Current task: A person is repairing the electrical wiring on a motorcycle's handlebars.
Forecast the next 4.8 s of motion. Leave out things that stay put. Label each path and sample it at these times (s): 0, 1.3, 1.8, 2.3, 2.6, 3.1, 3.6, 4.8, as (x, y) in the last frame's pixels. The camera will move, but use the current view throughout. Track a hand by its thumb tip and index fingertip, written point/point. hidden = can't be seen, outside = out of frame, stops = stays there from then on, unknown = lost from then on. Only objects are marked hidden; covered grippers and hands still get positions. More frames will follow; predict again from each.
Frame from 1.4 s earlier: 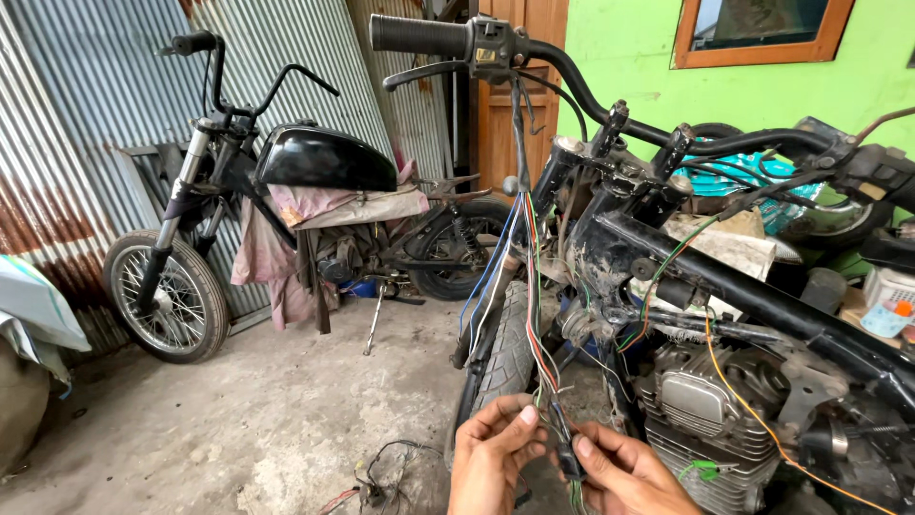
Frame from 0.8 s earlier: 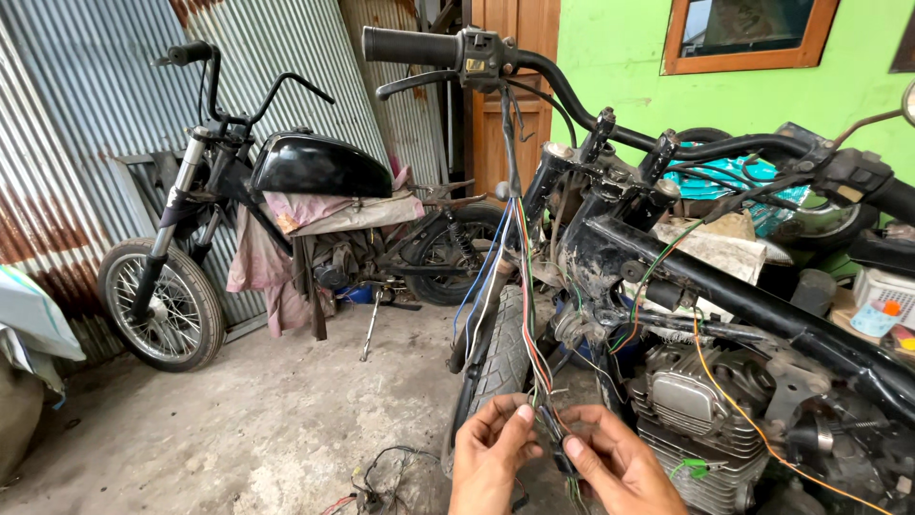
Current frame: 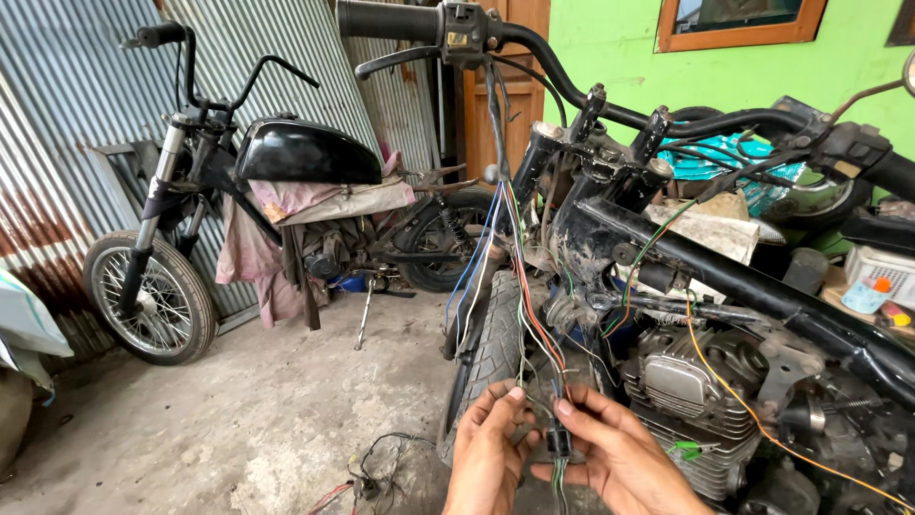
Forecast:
left hand: (522, 389)/(521, 387) (524, 386)/(527, 379) (518, 340)/(524, 343) (529, 367)/(540, 357) (535, 368)/(537, 363) (521, 371)/(522, 366) (514, 373)/(523, 370) (525, 397)/(520, 386)
right hand: (560, 411)/(555, 391) (551, 409)/(544, 389) (561, 406)/(559, 387) (567, 410)/(562, 394) (563, 413)/(559, 389) (571, 412)/(567, 392) (570, 418)/(558, 394) (563, 444)/(542, 409)

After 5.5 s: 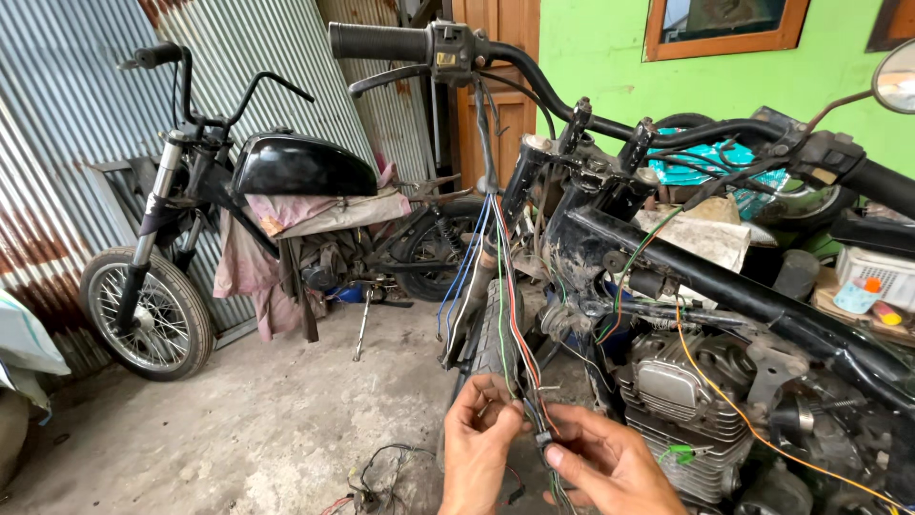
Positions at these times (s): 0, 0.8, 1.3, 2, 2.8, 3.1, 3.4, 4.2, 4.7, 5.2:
multicolored wire harness with black connector: (546, 439) (540, 438) (545, 441) (542, 442) (542, 444) (554, 434) (567, 421) stops
left hand: (519, 406)/(510, 402) (517, 389)/(508, 375) (513, 386)/(509, 380) (512, 388)/(511, 380) (516, 393)/(518, 387) (528, 405)/(524, 392) (571, 477)/(559, 466) (564, 481)/(566, 477) (553, 450)/(556, 443) (559, 455)/(556, 441)
right hand: (551, 455)/(539, 411) (550, 451)/(540, 406) (559, 449)/(544, 403) (555, 456)/(536, 411) (558, 468)/(542, 422) (570, 457)/(557, 414) (579, 448)/(574, 406) stops

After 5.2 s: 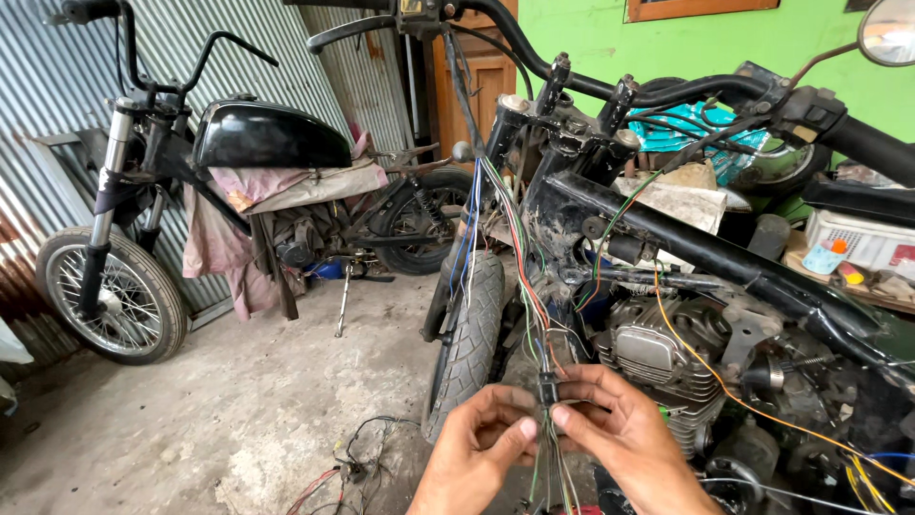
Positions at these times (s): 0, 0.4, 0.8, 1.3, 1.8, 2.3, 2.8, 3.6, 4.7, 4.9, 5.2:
multicolored wire harness with black connector: (548, 389) (534, 402) (534, 404) (533, 410) (537, 409) (537, 417) (535, 406) (538, 399) stops
left hand: (538, 422)/(535, 408) (543, 445)/(532, 415) (542, 445)/(537, 409) (539, 449)/(540, 406) (540, 447)/(541, 408) (540, 457)/(548, 424) (533, 440)/(531, 446) (536, 432)/(534, 448) (540, 429)/(530, 450) (539, 426)/(534, 452) (537, 433)/(536, 443)
right hand: (557, 415)/(557, 379) (549, 444)/(543, 394) (551, 466)/(540, 409) (555, 468)/(542, 409) (547, 469)/(536, 409) (553, 464)/(542, 433) (550, 456)/(549, 454) (546, 456)/(552, 447) (547, 449)/(541, 437) (553, 443)/(548, 428) (548, 444)/(545, 445)

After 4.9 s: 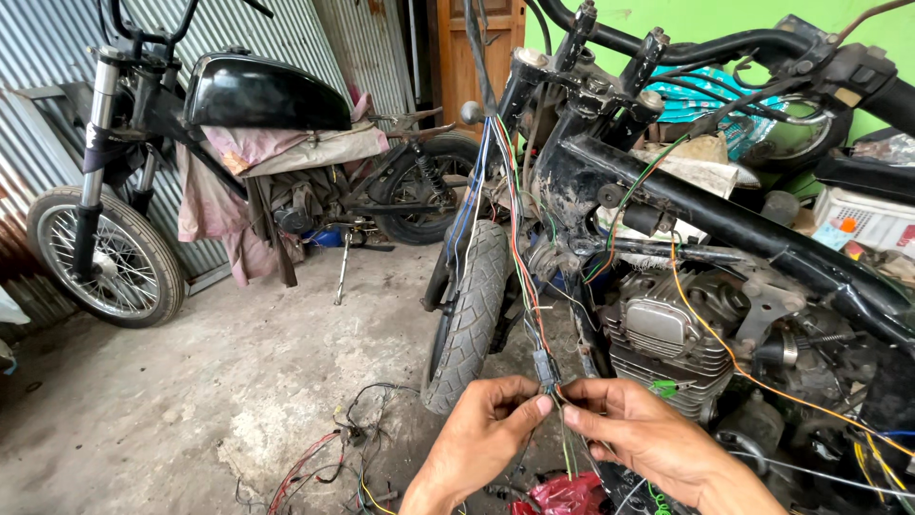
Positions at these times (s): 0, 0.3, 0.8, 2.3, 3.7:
left hand: (551, 400)/(544, 425) (548, 406)/(547, 416) (569, 419)/(561, 419) (527, 405)/(528, 415) (533, 408)/(535, 422)
right hand: (563, 416)/(557, 400) (557, 417)/(554, 418) (563, 405)/(565, 416) (572, 414)/(560, 412) (564, 418)/(551, 426)

